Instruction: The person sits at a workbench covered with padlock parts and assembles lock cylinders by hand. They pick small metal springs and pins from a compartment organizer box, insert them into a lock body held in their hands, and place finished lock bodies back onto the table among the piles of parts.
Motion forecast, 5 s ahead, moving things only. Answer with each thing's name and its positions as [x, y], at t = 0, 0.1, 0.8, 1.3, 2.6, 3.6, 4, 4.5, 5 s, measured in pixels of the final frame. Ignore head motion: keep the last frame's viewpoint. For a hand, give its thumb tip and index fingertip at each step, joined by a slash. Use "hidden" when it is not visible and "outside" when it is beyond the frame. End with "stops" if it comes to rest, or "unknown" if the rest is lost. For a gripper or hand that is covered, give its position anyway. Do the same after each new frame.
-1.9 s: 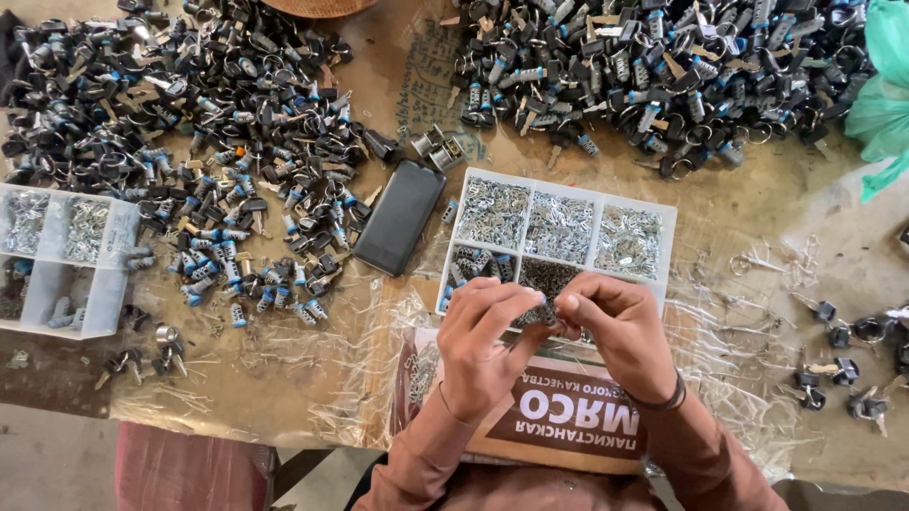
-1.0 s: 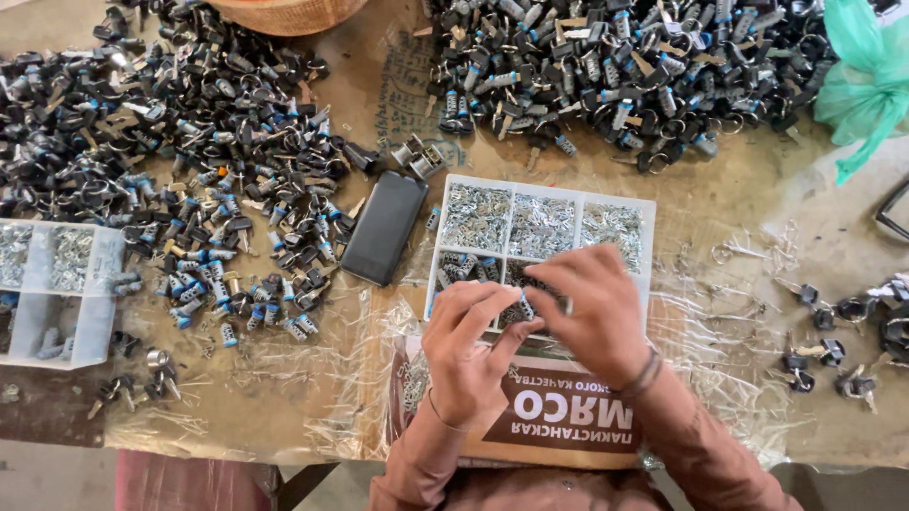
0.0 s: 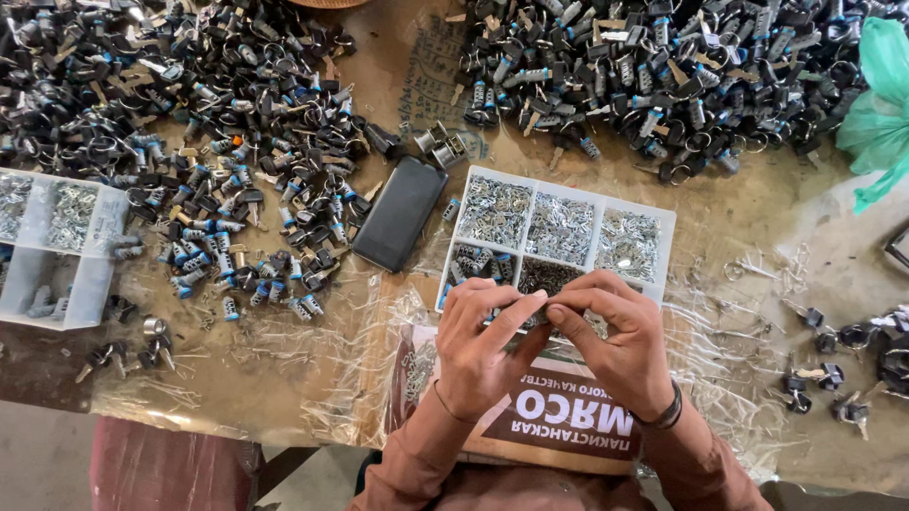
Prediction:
grey lock cylinder with blue cap: [538, 315] [539, 315] [535, 318] [536, 320] [502, 394] [554, 411] [585, 463] [554, 456] [484, 441]
pair of black-headed keys on a ring: [818, 328] [818, 328] [818, 328] [818, 328] [818, 328] [742, 443] [721, 407] [687, 395] [687, 395]
left hand: [550, 322]/[541, 293] [551, 322]/[542, 292] [547, 326]/[537, 295] [548, 328]/[536, 299] [514, 409]/[499, 379] [562, 425]/[547, 399] [588, 477]/[584, 449] [561, 466]/[548, 448] [493, 452]/[478, 429]
right hand: [552, 313]/[554, 302] [551, 312]/[554, 302] [556, 315]/[552, 308] [552, 324]/[553, 313] [670, 435]/[699, 419] [737, 412]/[734, 396] [695, 393]/[706, 381] [563, 457]/[563, 437] [519, 458]/[531, 417]

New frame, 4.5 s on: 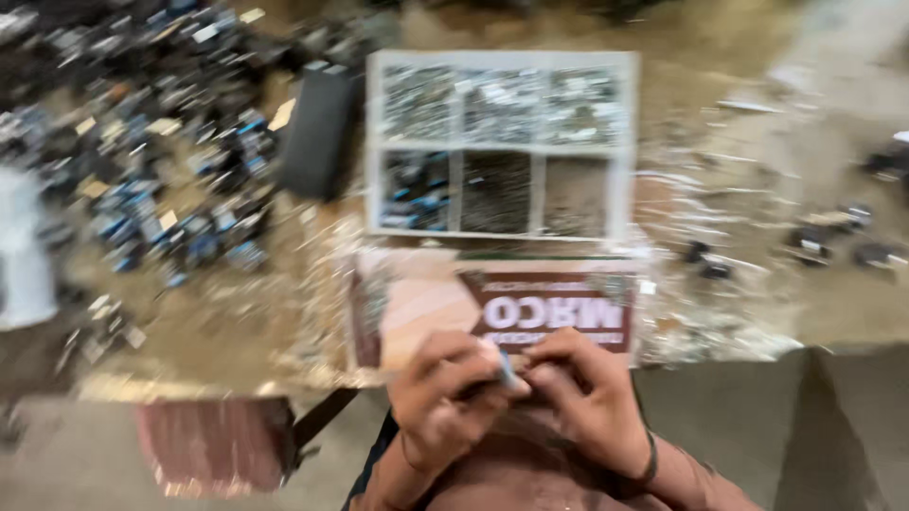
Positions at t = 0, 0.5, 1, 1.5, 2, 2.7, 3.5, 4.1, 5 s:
grey lock cylinder with blue cap: [506, 369] [416, 366] [499, 393] [531, 384] [527, 386] [488, 396] [430, 385] [490, 401] [513, 398]
left hand: [520, 380]/[492, 360] [434, 377]/[401, 353] [511, 413]/[491, 372] [539, 409]/[522, 366] [534, 400]/[524, 365] [499, 414]/[482, 380] [443, 404]/[419, 372] [497, 416]/[481, 380] [519, 414]/[510, 381]
right hand: [538, 369]/[537, 346] [485, 380]/[488, 329] [531, 414]/[535, 406] [578, 379]/[586, 372] [541, 381]/[552, 371] [523, 374]/[514, 363] [491, 405]/[479, 385] [518, 403]/[521, 403] [560, 378]/[574, 355]

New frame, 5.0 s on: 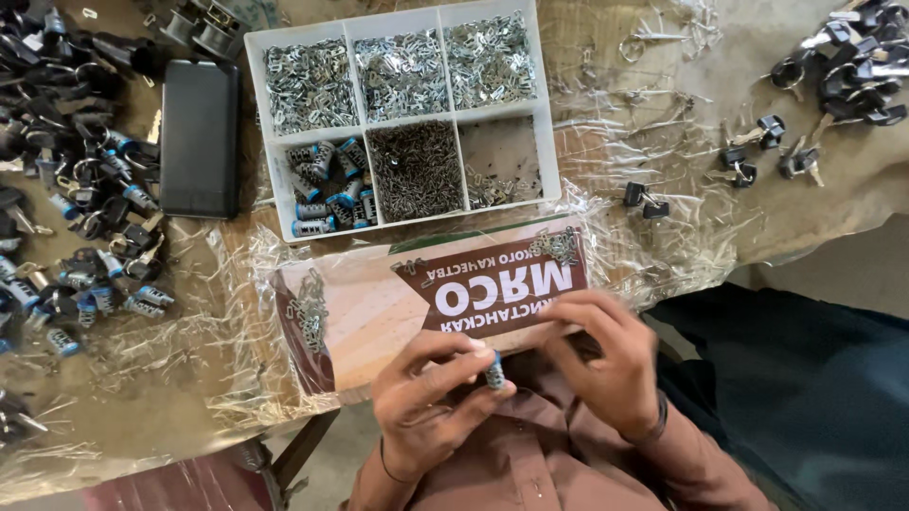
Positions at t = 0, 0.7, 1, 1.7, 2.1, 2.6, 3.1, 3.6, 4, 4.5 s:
grey lock cylinder with blue cap: [493, 370] [499, 347] [511, 349] [516, 363] [517, 363] [524, 354] [430, 360] [420, 370] [489, 373] [495, 380]
left hand: [502, 386]/[486, 354] [509, 368]/[490, 331] [523, 367]/[505, 331] [522, 379]/[508, 342] [524, 378]/[510, 345] [523, 367]/[519, 337] [448, 372]/[418, 345] [436, 381]/[407, 355] [497, 390]/[478, 352] [503, 396]/[485, 358]
right hand: [536, 338]/[545, 313] [548, 346]/[579, 284] [570, 349]/[558, 336] [541, 365]/[550, 350] [542, 365]/[552, 358] [534, 362]/[541, 347] [478, 337]/[480, 303] [487, 371]/[475, 348] [523, 370]/[534, 363] [512, 377]/[516, 369]

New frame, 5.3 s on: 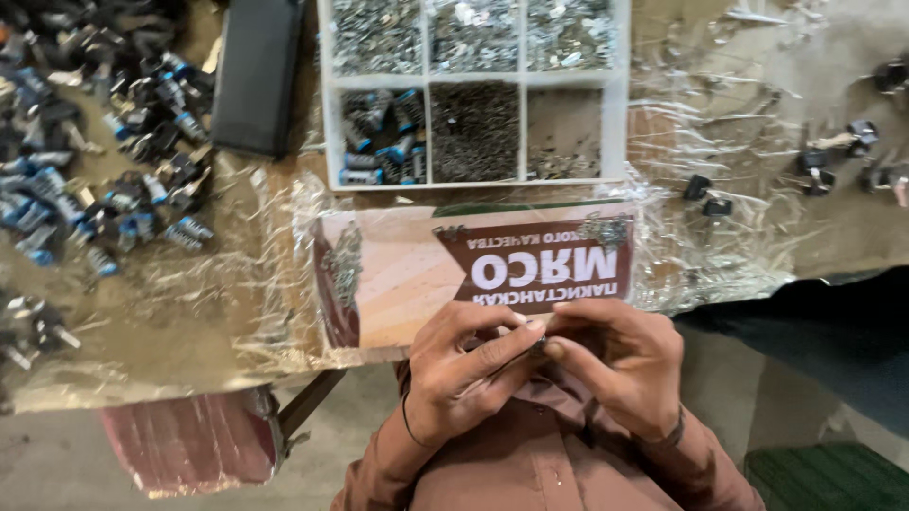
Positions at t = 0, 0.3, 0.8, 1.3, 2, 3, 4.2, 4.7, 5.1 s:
grey lock cylinder with blue cap: [541, 345] [524, 339] [557, 339] [564, 349] [548, 334] [561, 346] [579, 295] [565, 300] [556, 305]
pair of black-headed keys on a ring: [706, 197] [706, 197] [706, 197] [706, 197] [706, 197] [706, 197] [706, 197] [619, 308] [611, 306]
left hand: [535, 354]/[539, 327] [534, 358]/[521, 317] [561, 357]/[556, 317] [562, 362]/[565, 324] [552, 355]/[546, 315] [564, 365]/[555, 321] [562, 310]/[571, 289] [554, 311]/[563, 290] [548, 313]/[552, 292]
right hand: [555, 347]/[558, 312] [592, 300]/[621, 271] [585, 352]/[593, 347] [570, 361]/[583, 350] [595, 297]/[637, 245] [581, 356]/[597, 345] [705, 201]/[748, 181] [624, 318]/[643, 291] [608, 316]/[622, 289]

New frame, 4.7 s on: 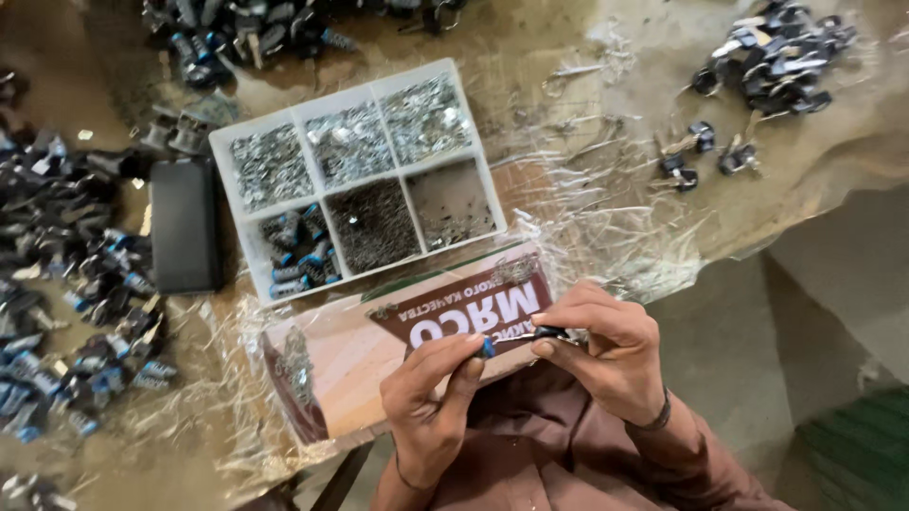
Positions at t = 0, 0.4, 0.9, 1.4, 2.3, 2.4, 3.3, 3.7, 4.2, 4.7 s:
grey lock cylinder with blue cap: [481, 348] [471, 356] [441, 364] [407, 361] [403, 365] [401, 364] [388, 348] [384, 346] [396, 353] [393, 349]
pair of black-headed keys on a ring: [551, 335] [540, 336] [503, 344] [525, 357] [497, 393] [468, 381] [433, 364] [494, 326] [450, 352] [436, 354]
left hand: [476, 360]/[475, 340] [468, 364]/[462, 345] [439, 371]/[432, 356] [404, 385]/[402, 359] [402, 376]/[399, 366] [400, 376]/[395, 365] [385, 376]/[376, 351] [385, 366]/[371, 348] [391, 380]/[383, 360] [388, 379]/[377, 352]
right hand: [539, 348]/[544, 321] [524, 350]/[524, 325] [484, 363]/[480, 336] [523, 364]/[508, 349] [484, 404]/[484, 387] [461, 389]/[461, 380] [421, 360]/[415, 356] [465, 340]/[471, 314] [437, 361]/[434, 348] [421, 357]/[421, 346]

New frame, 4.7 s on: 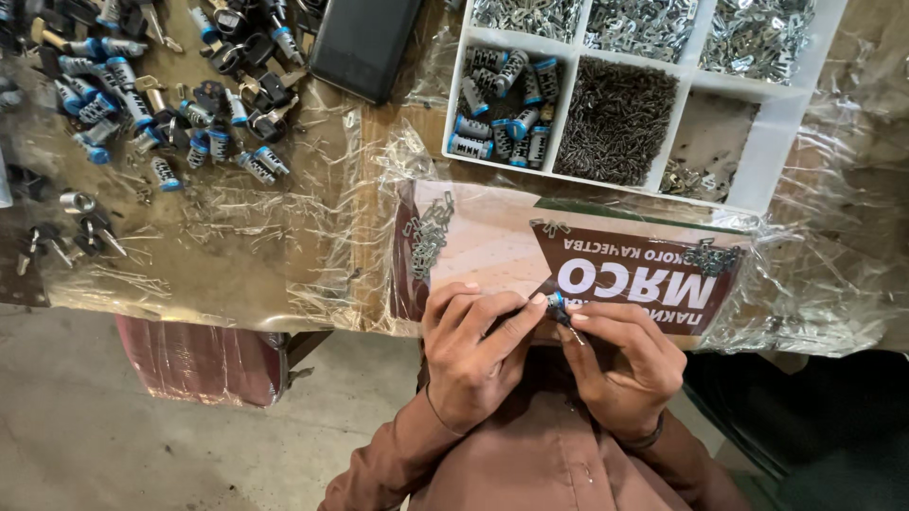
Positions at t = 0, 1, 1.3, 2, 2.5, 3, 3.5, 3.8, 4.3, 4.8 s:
grey lock cylinder with blue cap: [552, 302] [556, 304] [556, 311] [583, 320] [602, 348] [594, 352] [600, 357] [594, 360] [583, 359] [580, 361]
pair of black-headed keys on a ring: [565, 318] [580, 316] [577, 323] [666, 345] [650, 348] [639, 355] [647, 362] [626, 364] [603, 372] [609, 362]
left hand: [522, 326]/[540, 300] [532, 332]/[546, 300] [532, 328]/[544, 309] [564, 330]/[578, 315] [588, 350]/[605, 336] [583, 355]/[592, 338] [601, 378]/[583, 328] [593, 372]/[584, 348] [572, 374]/[586, 354] [568, 368]/[580, 353]
right hand: [565, 321]/[580, 314] [565, 315]/[575, 291] [565, 328]/[577, 308] [631, 341]/[650, 324] [644, 358]/[650, 333] [630, 367]/[631, 340] [629, 372]/[637, 347] [627, 371]/[629, 349] [615, 352]/[610, 344] [603, 375]/[617, 356]

